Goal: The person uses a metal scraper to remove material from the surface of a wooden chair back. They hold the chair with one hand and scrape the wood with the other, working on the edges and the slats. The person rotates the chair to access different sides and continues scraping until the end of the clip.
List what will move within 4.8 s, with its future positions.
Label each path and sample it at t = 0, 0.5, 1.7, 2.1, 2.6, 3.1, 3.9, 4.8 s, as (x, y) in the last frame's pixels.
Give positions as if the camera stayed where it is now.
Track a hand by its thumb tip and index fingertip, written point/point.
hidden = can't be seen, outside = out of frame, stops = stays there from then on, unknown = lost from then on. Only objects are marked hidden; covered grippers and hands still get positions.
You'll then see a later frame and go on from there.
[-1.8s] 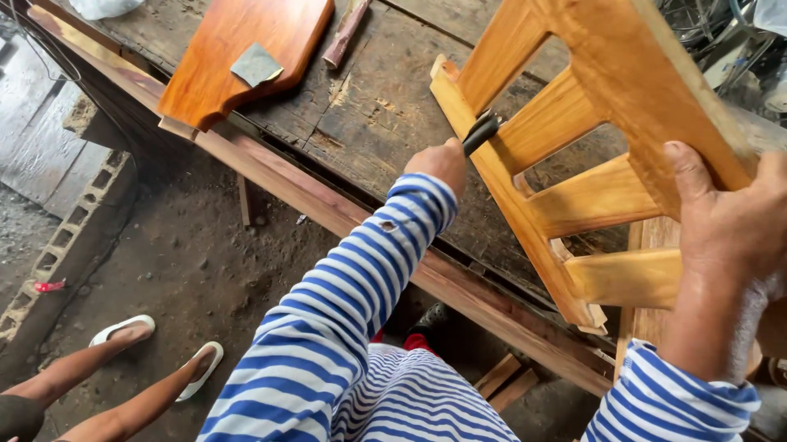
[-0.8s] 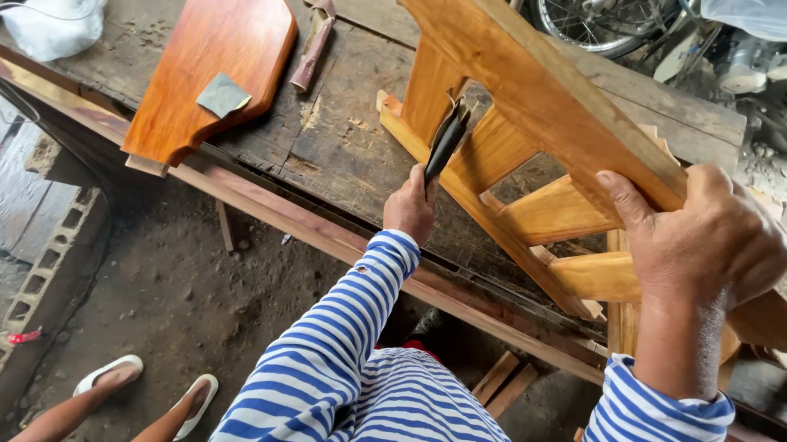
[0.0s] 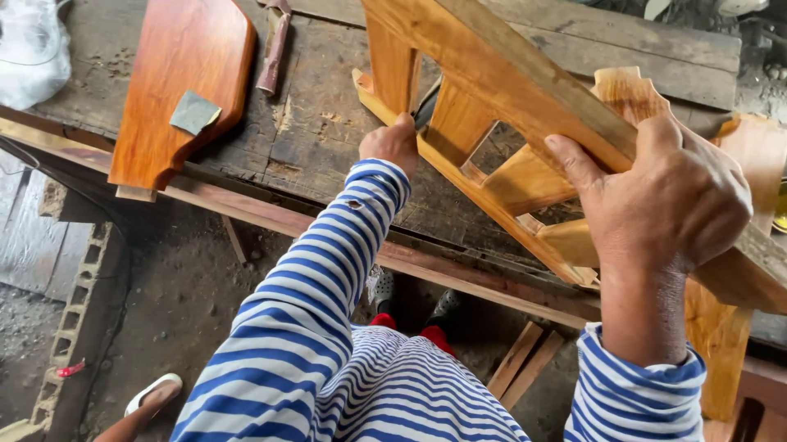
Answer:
slatted wooden chair back: (516, 135) (516, 143) (523, 130) (525, 130) (531, 124) (518, 132) (504, 144) (477, 206)
metal scraper wrapped in dark sandpaper: (419, 114) (414, 128) (399, 156) (406, 149) (413, 132) (383, 245) (385, 202) (300, 232)
left hand: (407, 141)/(403, 136) (410, 148)/(402, 149) (392, 170)/(386, 179) (391, 169)/(395, 172) (403, 158)/(400, 161) (383, 257)/(372, 265) (386, 218)/(375, 215) (299, 237)/(311, 243)
right hand: (548, 132)/(634, 149) (536, 143)/(628, 170) (556, 109)/(646, 106) (556, 106)/(639, 82) (556, 115)/(639, 114) (561, 109)/(647, 101) (566, 125)/(644, 131) (564, 177)/(628, 218)

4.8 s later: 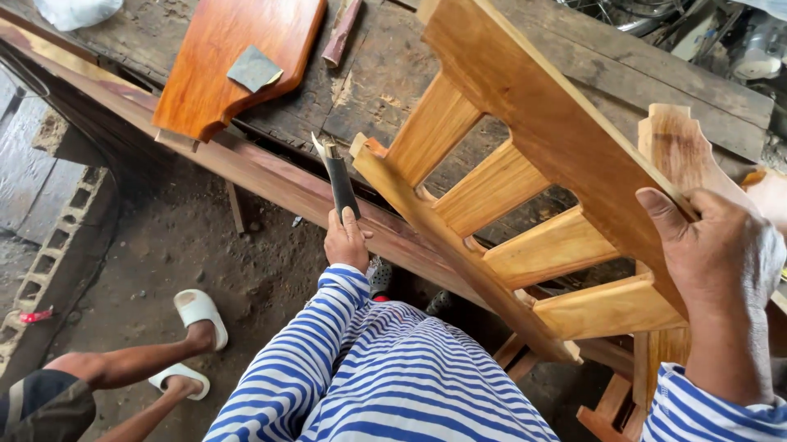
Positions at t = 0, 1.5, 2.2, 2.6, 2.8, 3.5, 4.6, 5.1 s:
slatted wooden chair back: (541, 206) (475, 205) (466, 202) (463, 208) (462, 206) (444, 191) (443, 203) (447, 206)
metal scraper wrapped in dark sandpaper: (346, 205) (338, 251) (333, 257) (331, 253) (329, 249) (312, 239) (320, 275) (269, 258)
left hand: (346, 210)/(353, 218) (337, 256)/(344, 261) (329, 258)/(341, 254) (328, 259)/(339, 254) (326, 255)/(336, 251) (308, 240)/(321, 238) (319, 278)/(328, 283) (262, 257)/(275, 257)
right hand: (642, 191)/(693, 238) (533, 139)/(555, 165) (506, 262)/(513, 258) (474, 254)/(510, 245) (473, 253)/(510, 242) (464, 248)/(494, 220) (495, 146)/(508, 144) (490, 152)/(508, 147)

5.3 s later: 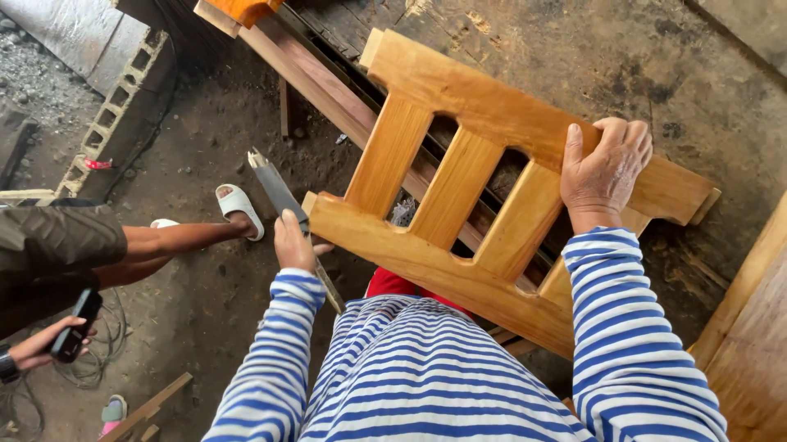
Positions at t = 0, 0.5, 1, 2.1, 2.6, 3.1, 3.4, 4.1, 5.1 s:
metal scraper wrapped in dark sandpaper: (290, 214) (282, 222) (359, 257) (386, 218) (385, 224) (377, 237) (390, 222) (374, 251) (385, 231)
left hand: (284, 208)/(297, 208) (282, 228)/(294, 232) (352, 275)/(334, 280) (370, 232)/(363, 231) (367, 240)/(364, 247) (364, 254)/(357, 261) (379, 240)/(373, 244) (373, 272)/(356, 279) (372, 253)/(368, 257)
right hand: (575, 123)/(597, 131) (602, 120)/(606, 135) (607, 120)/(605, 132) (596, 110)/(596, 129) (599, 114)/(599, 132) stops

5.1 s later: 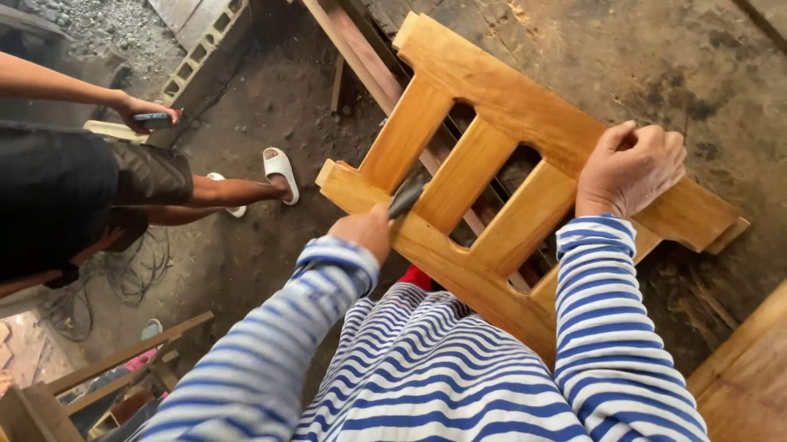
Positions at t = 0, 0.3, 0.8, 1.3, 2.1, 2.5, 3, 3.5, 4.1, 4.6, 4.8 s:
slatted wooden chair back: (507, 184) (511, 190) (509, 189) (510, 192) (498, 202) (497, 206) (500, 202) (501, 205) stops
metal scraper wrapped in dark sandpaper: (397, 207) (397, 206) (408, 218) (412, 233) (420, 235) (431, 223) (434, 221) (436, 204) (427, 223) (416, 240) (422, 223)
left hand: (381, 226)/(377, 229) (380, 214)/(372, 219) (405, 225)/(395, 233) (410, 239)/(402, 258) (421, 238)/(411, 252) (430, 227)/(420, 238) (435, 237)/(422, 242) (436, 220)/(426, 230) (428, 228)/(422, 246) (417, 242)/(411, 257) (424, 227)/(418, 243)
right hand: (631, 128)/(631, 146) (631, 130)/(631, 148) (625, 129)/(625, 143) (604, 127)/(610, 143) (579, 119)/(588, 138) (584, 123)/(593, 142) stops

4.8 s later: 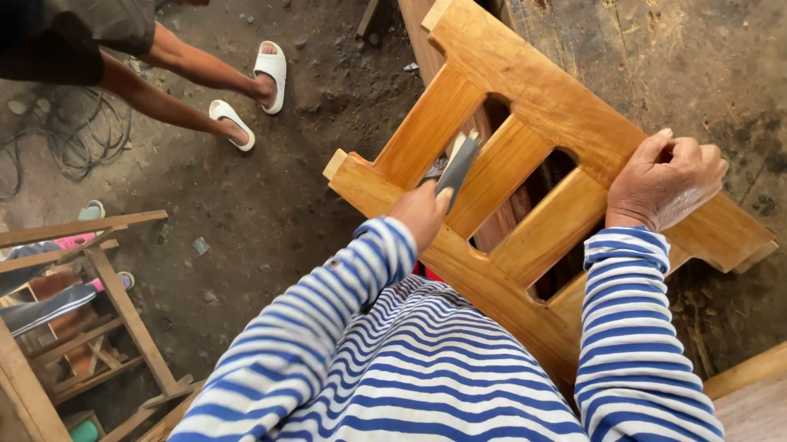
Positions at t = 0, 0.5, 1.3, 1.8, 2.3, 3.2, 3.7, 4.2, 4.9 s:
metal scraper wrapped in dark sandpaper: (448, 185) (466, 165) (441, 190) (455, 129) (425, 172) (402, 207) (407, 213) (346, 120) (339, 162)
left hand: (451, 190)/(436, 204) (466, 168)/(452, 186) (439, 199)/(423, 209) (444, 143)/(422, 141) (404, 172)/(391, 170) (399, 216)/(379, 215) (404, 224)/(386, 224) (342, 130)/(335, 155) (335, 147)/(348, 162)
right hand: (669, 135)/(663, 155) (668, 136)/(662, 155) (669, 136)/(662, 157) (668, 133)/(661, 159) (669, 134)/(668, 156) (667, 136)/(663, 156) (659, 137)/(656, 155) (663, 144)/(656, 160) (675, 153)/(666, 163)

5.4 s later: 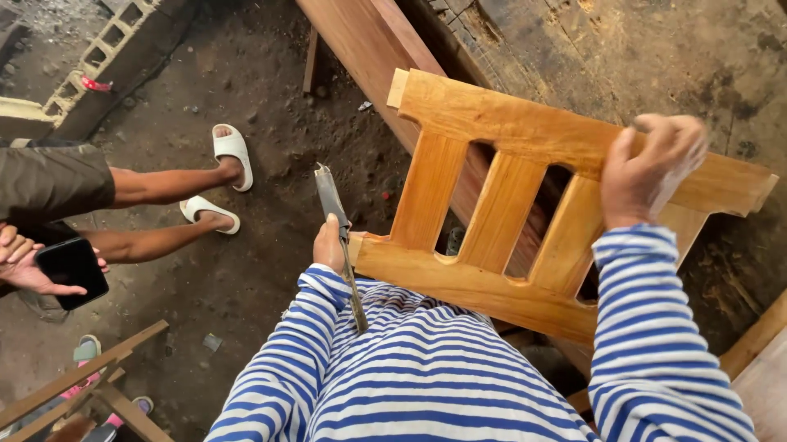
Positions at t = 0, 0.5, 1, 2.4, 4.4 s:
slatted wooden chair back: (544, 206) (550, 210) (552, 209) (557, 187) outside
metal scraper wrapped in dark sandpaper: (338, 226) (335, 225) (335, 223) (315, 178) hidden
left hand: (328, 215)/(348, 224) (330, 215)/(340, 225) (330, 212)/(353, 223) (308, 179)/(325, 192) unknown
right hand: (629, 132)/(635, 129) (422, 274)/(442, 249) (467, 254)/(470, 234) (575, 19)/outside unknown

